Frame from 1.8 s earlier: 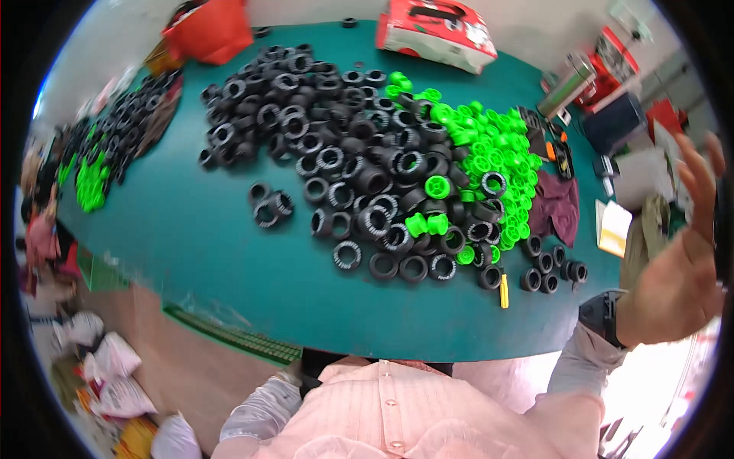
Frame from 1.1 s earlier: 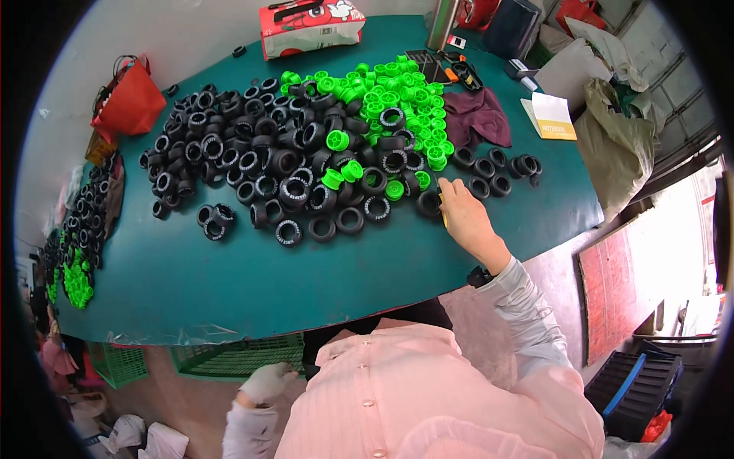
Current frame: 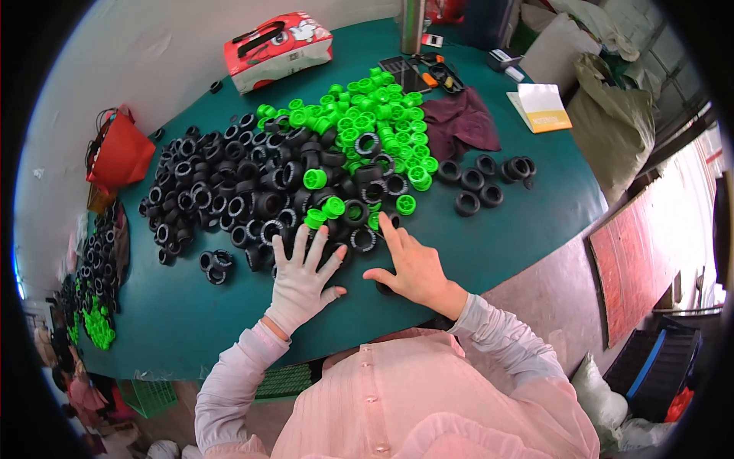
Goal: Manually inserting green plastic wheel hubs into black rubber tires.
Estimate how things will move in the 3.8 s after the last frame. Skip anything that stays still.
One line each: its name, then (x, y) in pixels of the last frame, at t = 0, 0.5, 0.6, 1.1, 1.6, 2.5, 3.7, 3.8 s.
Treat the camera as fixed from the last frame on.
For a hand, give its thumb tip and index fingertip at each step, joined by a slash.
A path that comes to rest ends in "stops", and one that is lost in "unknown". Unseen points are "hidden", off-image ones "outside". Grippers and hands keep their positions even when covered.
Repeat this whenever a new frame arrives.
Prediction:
yellow-handled screwdriver: hidden hidden hidden hidden (434, 205) (432, 221) (386, 276) (386, 277)
green plastic wheel hub: (405, 204) (405, 204) (405, 204) (405, 204) (405, 204) (410, 212) (353, 278) (352, 278)
black rubber tire: hidden hidden hidden hidden (254, 275) (291, 291) stops
left hand: (342, 292)/(343, 249) (324, 265)/(335, 234) (324, 263)/(334, 231) (303, 268)/(297, 229) (268, 291)/(237, 273) (308, 306)/(277, 278) (302, 299)/(281, 273) (296, 298)/(283, 272)
right hand: (369, 272)/(384, 214) (350, 227)/(352, 199) (351, 212)/(354, 191) (360, 230)/(363, 189) (418, 205)/(428, 184) (410, 226)/(419, 205) (362, 288)/(357, 265) (360, 289)/(353, 266)

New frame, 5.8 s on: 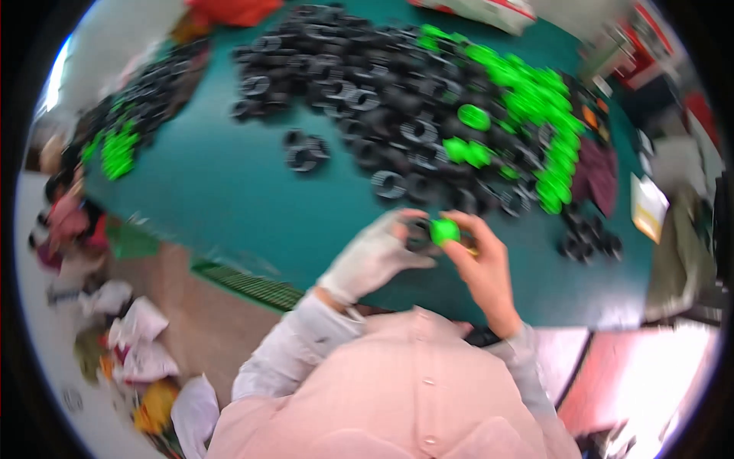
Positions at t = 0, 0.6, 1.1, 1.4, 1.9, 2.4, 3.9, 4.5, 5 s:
yellow-handled screwdriver: (470, 246) (477, 255) (482, 262) (477, 251) (468, 256) (475, 245) hidden hidden hidden
green plastic wheel hub: (444, 232) (441, 248) (424, 234) (419, 235) (430, 239) (439, 235) (450, 230) (422, 225) (415, 228)
black rubber tire: (417, 234) (432, 240) (421, 232) (418, 234) (432, 233) (439, 233) (450, 223) (427, 222) (429, 233)
left hand: (407, 231)/(424, 216) (427, 233)/(447, 228) (430, 231)/(433, 221) (417, 233)/(430, 222) (431, 235)/(443, 220) (435, 236)/(443, 223) (450, 222)/(451, 212) (430, 229)/(433, 214) (428, 236)/(431, 222)
right hand: (443, 248)/(447, 221) (440, 261)/(447, 235) (454, 256)/(463, 231) (457, 241)/(463, 226) (437, 251)/(447, 231) (449, 233)/(455, 210) (456, 223)/(463, 219) (432, 226)/(443, 219) (433, 239)/(444, 228)

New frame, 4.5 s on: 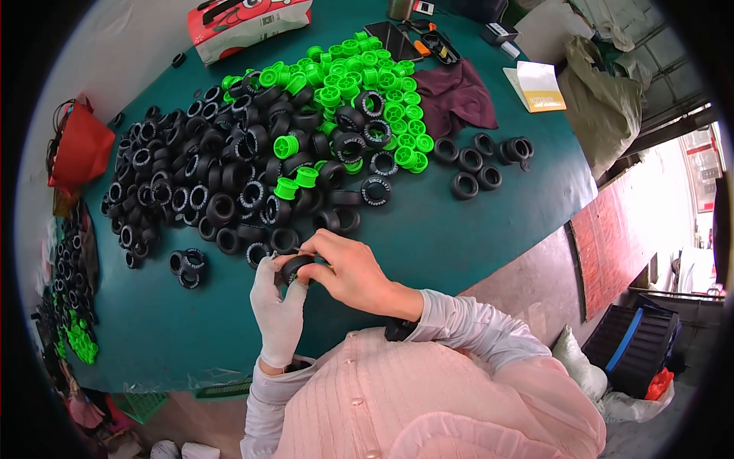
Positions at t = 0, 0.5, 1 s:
right hand: (304, 270)/(310, 255) (314, 278)/(317, 262) (327, 223)/(339, 208)

